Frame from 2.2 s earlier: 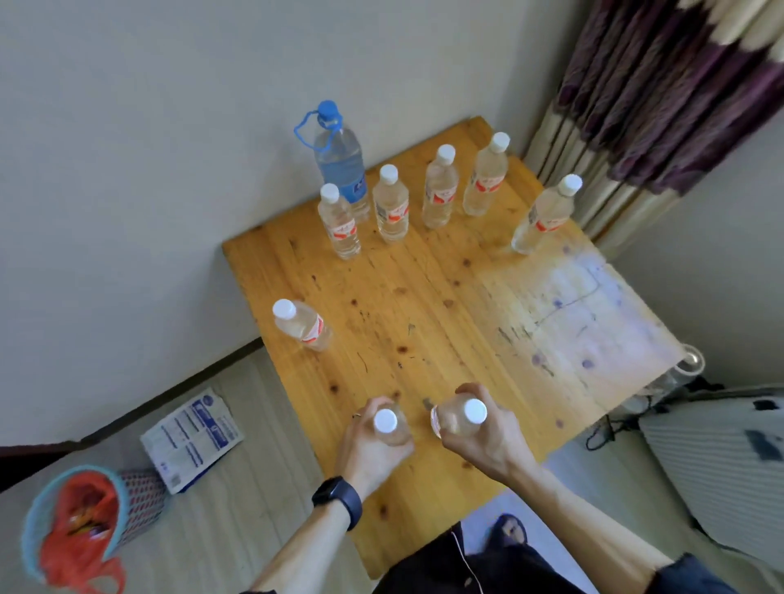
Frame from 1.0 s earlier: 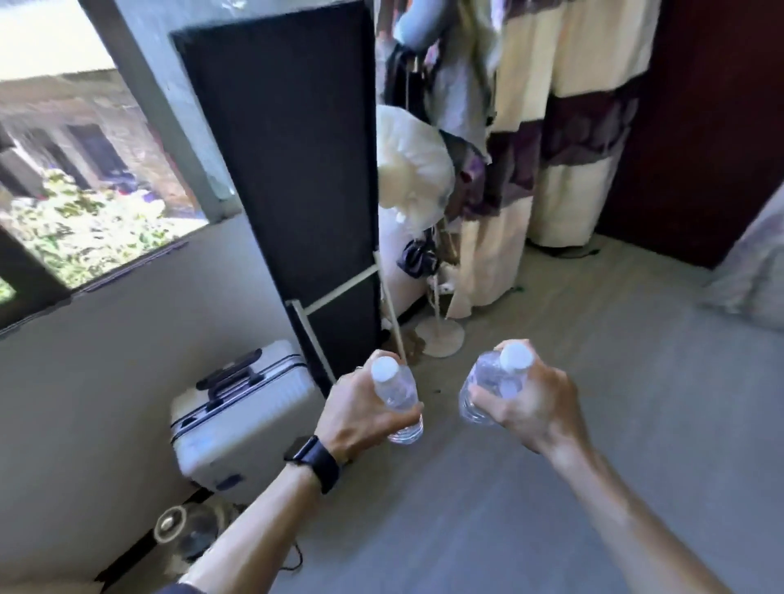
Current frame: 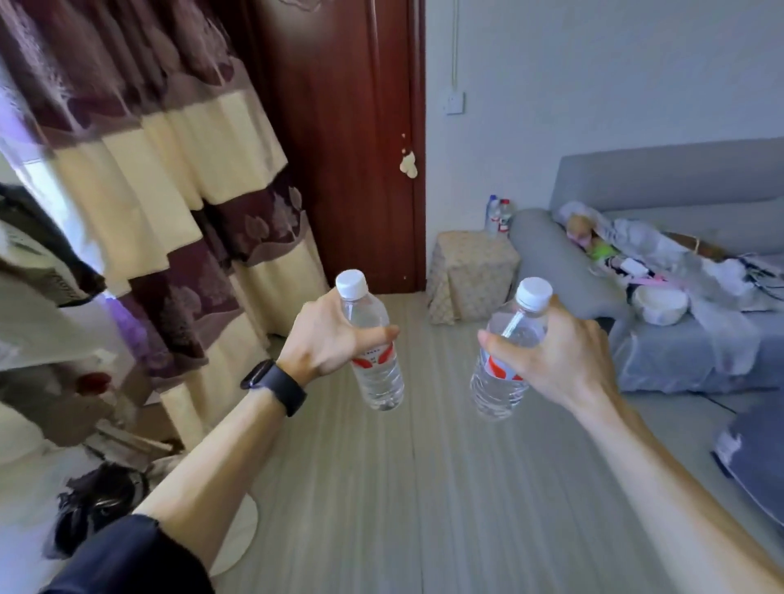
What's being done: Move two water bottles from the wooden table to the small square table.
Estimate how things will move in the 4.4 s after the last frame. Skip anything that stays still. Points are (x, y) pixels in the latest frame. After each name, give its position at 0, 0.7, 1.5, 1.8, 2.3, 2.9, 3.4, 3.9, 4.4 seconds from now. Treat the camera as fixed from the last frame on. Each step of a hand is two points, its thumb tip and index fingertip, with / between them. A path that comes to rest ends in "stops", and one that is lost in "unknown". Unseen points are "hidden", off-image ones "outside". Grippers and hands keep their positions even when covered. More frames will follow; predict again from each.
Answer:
small white-capped water bottle: (370, 343) (445, 221) (488, 190) (479, 192) (482, 190) (487, 209) (484, 223) (487, 223) (496, 217)
small white-capped water bottle: (508, 350) (509, 228) (524, 188) (509, 183) (514, 179) (508, 208) (500, 218) (502, 218) (508, 213)
left hand: (396, 327)/(375, 316) (460, 216)/(449, 212) (498, 190)/(488, 189) (487, 192)/(480, 191) (491, 189)/(483, 190) (494, 210)/(485, 210) (489, 226)/(485, 223) (491, 224)/(482, 225) (500, 219)/(491, 218)
right hand: (483, 332)/(516, 322) (497, 221)/(505, 221) (516, 192)/(519, 187) (502, 186)/(506, 185) (509, 184)/(512, 180) (502, 211)/(506, 211) (495, 223)/(499, 220) (496, 218)/(502, 224) (504, 215)/(507, 217)

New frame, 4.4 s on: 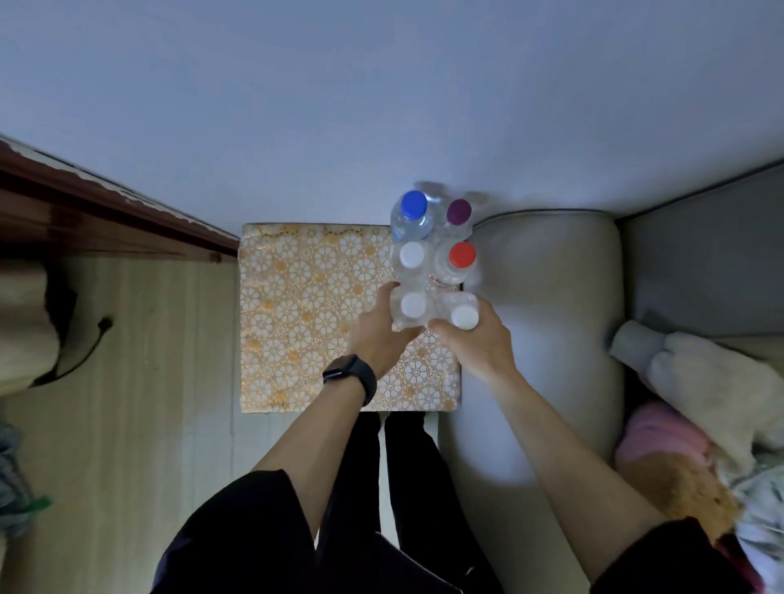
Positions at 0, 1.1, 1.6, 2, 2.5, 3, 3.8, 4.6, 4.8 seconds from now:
left hand: (423, 322)/(398, 286) (399, 359)/(383, 304) (271, 439)/(273, 376) (38, 565)/(24, 504) outside unknown
right hand: (435, 323)/(456, 301) (443, 378)/(474, 312) (323, 468)/(320, 393) (73, 551)/(75, 484) unknown

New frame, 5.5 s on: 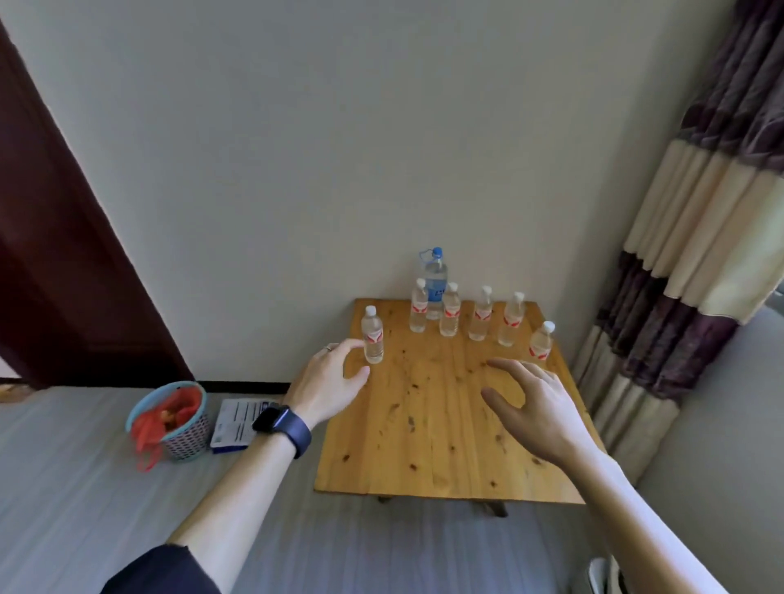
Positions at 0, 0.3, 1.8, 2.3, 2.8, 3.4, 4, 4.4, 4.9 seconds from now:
small white-capped water bottle: (372, 336) (372, 336) (374, 339) (384, 378) (385, 388) (386, 394) (495, 475) outside hidden
small white-capped water bottle: (419, 306) (419, 306) (424, 328) (410, 385) (408, 398) (413, 402) (526, 556) outside hidden
left hand: (367, 364)/(366, 343) (399, 332)/(397, 319) (378, 322)/(374, 318) (387, 357)/(385, 352) (389, 375)/(394, 353) (390, 380)/(396, 364) (493, 475)/(518, 456) outside unknown
right hand: (483, 387)/(488, 357) (477, 341)/(483, 323) (423, 306)/(432, 304) (408, 359)/(419, 358) (393, 375)/(407, 365) (398, 380)/(412, 370) (507, 500)/(537, 513) outside unknown

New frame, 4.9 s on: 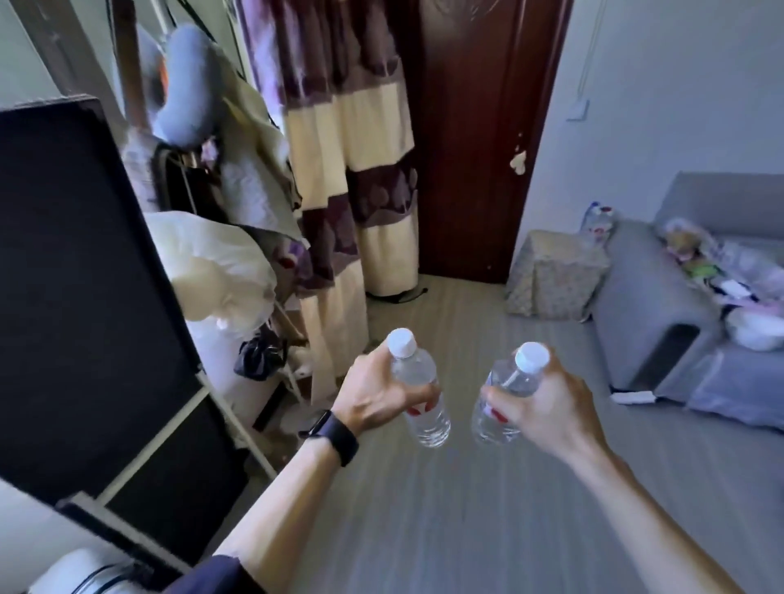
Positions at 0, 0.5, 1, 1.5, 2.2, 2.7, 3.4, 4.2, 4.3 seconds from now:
small white-capped water bottle: (418, 388) (457, 286) (534, 208) (547, 176) (578, 172) (576, 174) (576, 212) (573, 222) (573, 222)
small white-capped water bottle: (508, 393) (545, 306) (599, 231) (601, 192) (618, 178) (608, 173) (594, 210) (583, 223) (583, 225)
left hand: (437, 388)/(418, 363) (472, 288)/(461, 273) (546, 210)/(539, 200) (557, 178)/(550, 167) (589, 170)/(580, 167) (586, 172)/(577, 170) (584, 211)/(574, 211) (577, 221)/(570, 221) (576, 220)/(570, 221)
right hand: (484, 390)/(513, 366) (529, 296)/(554, 303) (588, 222)/(604, 228) (593, 189)/(607, 188) (612, 174)/(622, 176) (602, 170)/(609, 170) (591, 205)/(594, 208) (581, 220)/(583, 222) (583, 222)/(585, 223)

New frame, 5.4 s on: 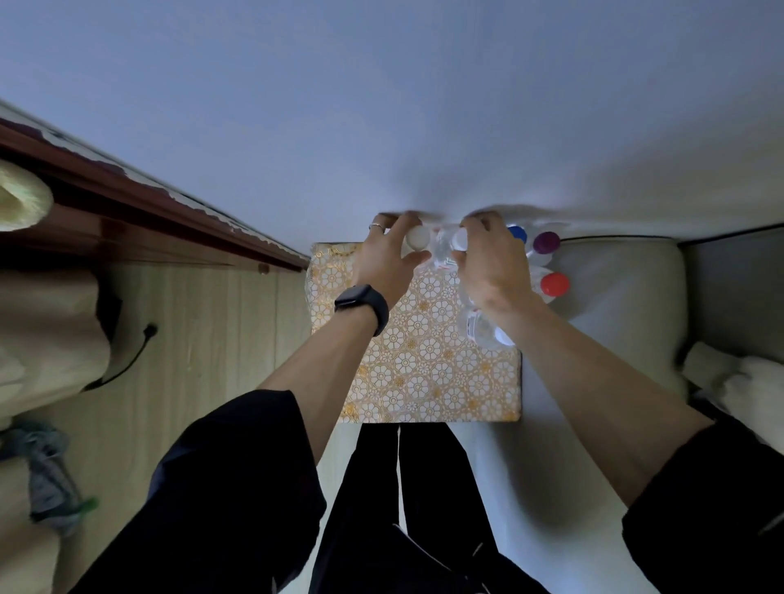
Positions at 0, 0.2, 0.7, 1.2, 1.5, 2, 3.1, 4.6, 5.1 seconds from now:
small white-capped water bottle: (451, 244) (451, 244) (466, 256) (466, 256) (466, 256) hidden hidden hidden hidden
left hand: (426, 253)/(418, 231) (431, 256)/(416, 226) (401, 349)/(395, 301) (184, 464)/(173, 392) outside unknown
right hand: (471, 254)/(469, 224) (467, 253)/(475, 217) (501, 376)/(493, 351) (424, 464)/(417, 422) outside unknown

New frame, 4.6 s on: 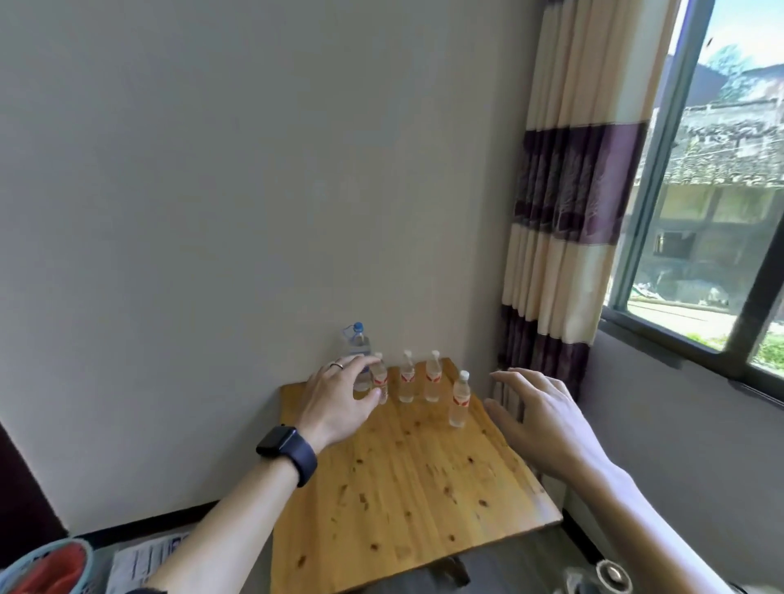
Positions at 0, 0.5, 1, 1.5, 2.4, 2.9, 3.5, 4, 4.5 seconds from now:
small white-capped water bottle: (432, 377) (432, 377) (432, 377) (431, 376) (418, 449) (440, 484) outside hidden hidden
small white-capped water bottle: (459, 399) (459, 399) (459, 399) (461, 400) (466, 444) (488, 504) outside hidden hidden
left hand: (379, 386)/(380, 356) (414, 353)/(416, 340) (441, 359)/(430, 347) (444, 369)/(434, 363) (434, 433)/(422, 427) (457, 474)/(452, 463) outside unknown
right hand: (487, 399)/(489, 370) (469, 359)/(476, 349) (460, 365)/(479, 358) (451, 391)/(460, 382) (454, 432)/(463, 421) (476, 481)/(491, 475) outside unknown

